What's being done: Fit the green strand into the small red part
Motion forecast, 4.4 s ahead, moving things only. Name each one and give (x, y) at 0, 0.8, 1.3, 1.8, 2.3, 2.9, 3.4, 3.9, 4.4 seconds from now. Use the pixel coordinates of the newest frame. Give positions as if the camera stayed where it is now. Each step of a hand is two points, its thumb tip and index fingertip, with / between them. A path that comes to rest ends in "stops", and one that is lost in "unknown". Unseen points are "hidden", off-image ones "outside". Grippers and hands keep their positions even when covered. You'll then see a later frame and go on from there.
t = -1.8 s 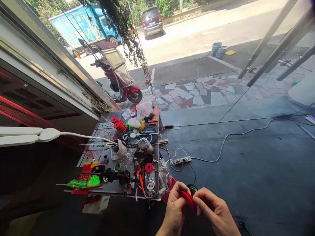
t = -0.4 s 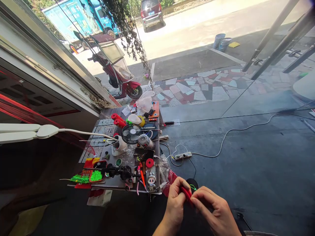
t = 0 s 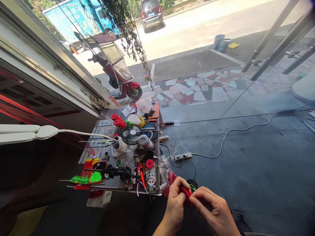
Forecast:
small red spool: (187, 193) (186, 192) (183, 190) (182, 188) (181, 187) (181, 189) (183, 192) (186, 192) (185, 195)
thin green strand: (192, 188) (193, 201) (191, 198) (189, 194) (188, 190) (188, 193) (189, 195) (189, 194) (188, 199)
left hand: (188, 196)/(188, 191) (186, 195)/(186, 189) (182, 190)/(181, 185) (182, 191)/(185, 187) (179, 189)/(183, 184) (181, 192)/(183, 186) (184, 194)/(182, 186) (185, 201)/(187, 189) (186, 195)/(187, 193)
right hand: (192, 199)/(191, 205) (196, 205)/(198, 210) (194, 203)/(194, 208) (187, 196)/(188, 197) (192, 194)/(188, 193) (189, 191)/(193, 202) (193, 194)/(198, 206) (191, 194)/(198, 208) (189, 199)/(197, 211)

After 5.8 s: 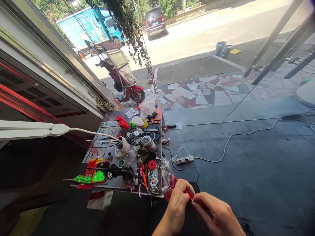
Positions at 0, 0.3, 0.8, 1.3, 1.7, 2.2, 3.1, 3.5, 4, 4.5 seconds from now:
small red spool: (190, 195) (189, 194) (187, 191) (189, 187) (192, 173) (271, 195) outside outside hidden hidden
thin green strand: (191, 201) (191, 200) (192, 197) (193, 193) (203, 186) (269, 192) outside outside hidden hidden
left hand: (187, 193)/(194, 198) (186, 195)/(192, 198) (190, 199)/(191, 194) (188, 188)/(193, 177) (194, 169)/(188, 167) (278, 195)/(264, 183) outside outside unknown
right hand: (195, 204)/(194, 209) (193, 203)/(196, 208) (193, 200)/(197, 210) (199, 200)/(197, 201) (210, 193)/(209, 201) (283, 170)/(286, 179) outside unknown

